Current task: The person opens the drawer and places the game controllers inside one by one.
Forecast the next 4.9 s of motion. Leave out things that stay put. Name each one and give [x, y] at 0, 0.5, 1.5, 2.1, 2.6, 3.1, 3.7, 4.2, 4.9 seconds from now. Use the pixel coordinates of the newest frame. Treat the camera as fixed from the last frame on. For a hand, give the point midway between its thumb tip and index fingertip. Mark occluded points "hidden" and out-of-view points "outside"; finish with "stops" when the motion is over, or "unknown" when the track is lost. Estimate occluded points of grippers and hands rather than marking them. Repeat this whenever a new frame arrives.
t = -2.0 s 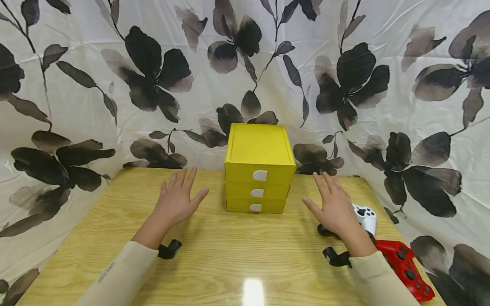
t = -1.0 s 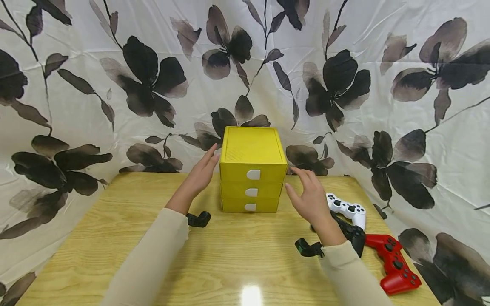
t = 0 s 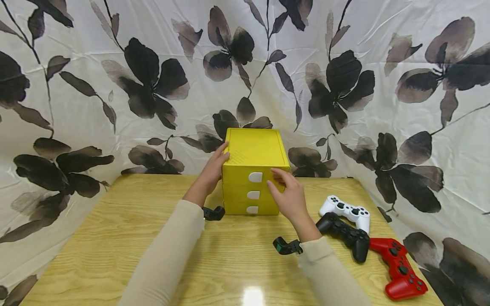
yellow drawer with white tab: [256, 177] [256, 177] [256, 177] [255, 178] [255, 178] [256, 181] [256, 187] [257, 191] [257, 196]
right hand: [262, 175] [254, 175] [252, 176] [252, 174] [252, 175] [254, 178] [255, 184] [256, 188] [257, 193]

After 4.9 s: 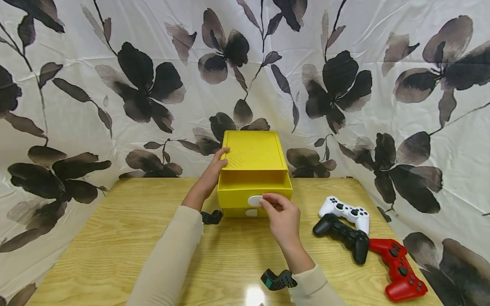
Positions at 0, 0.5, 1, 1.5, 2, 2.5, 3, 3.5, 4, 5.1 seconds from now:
black game controller: [344, 233] [344, 233] [344, 233] [344, 233] [344, 233] [344, 233] [328, 232] [331, 237] [329, 237] [325, 226]
right hand: [255, 196] [254, 200] [254, 202] [268, 207] [301, 208] [313, 216] [322, 220] [328, 228] [327, 228] [320, 211]

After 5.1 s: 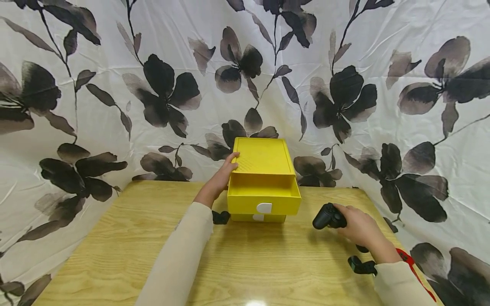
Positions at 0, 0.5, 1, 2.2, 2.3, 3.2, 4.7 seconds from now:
black game controller: [334, 218] [331, 205] [328, 193] [317, 164] [318, 163] [298, 163] [263, 173]
right hand: [327, 216] [325, 201] [320, 190] [310, 164] [309, 162] [282, 159] [253, 171]

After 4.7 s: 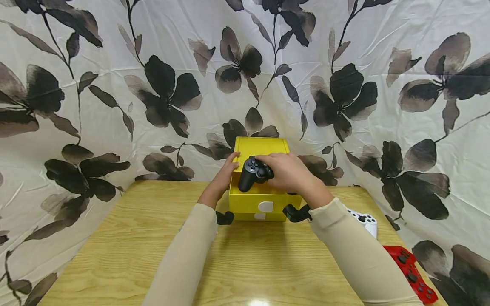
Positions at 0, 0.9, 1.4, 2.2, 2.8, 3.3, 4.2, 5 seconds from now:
black game controller: [260, 172] [259, 178] [258, 182] [259, 188] [260, 190] [260, 189] [270, 186] [270, 186]
right hand: [253, 171] [255, 177] [255, 183] [253, 189] [253, 189] [254, 188] [267, 186] [273, 207]

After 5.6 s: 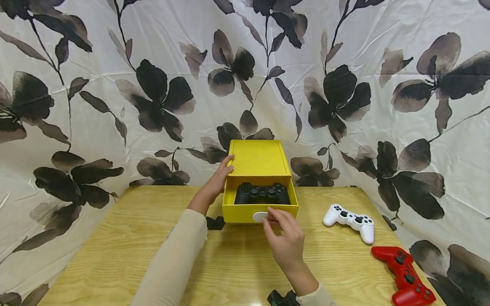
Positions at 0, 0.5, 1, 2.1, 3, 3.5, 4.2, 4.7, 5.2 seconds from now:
yellow drawer with white tab: [260, 214] [259, 214] [259, 214] [260, 200] [258, 189] stops
right hand: [259, 213] [256, 214] [257, 214] [258, 198] [255, 188] [254, 184] [255, 184] [256, 192] [256, 196]

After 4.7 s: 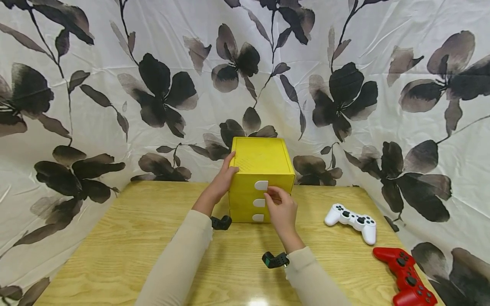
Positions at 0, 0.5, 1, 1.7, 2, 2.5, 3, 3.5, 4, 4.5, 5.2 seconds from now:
yellow drawer with white tab: [259, 202] [259, 202] [259, 203] [259, 202] [259, 202] [260, 204] [260, 207] [260, 210] [261, 215] [260, 220] [260, 225]
right hand: [259, 190] [258, 195] [257, 197] [256, 198] [256, 198] [257, 201] [257, 204] [258, 207] [258, 213] [258, 217] [258, 223]

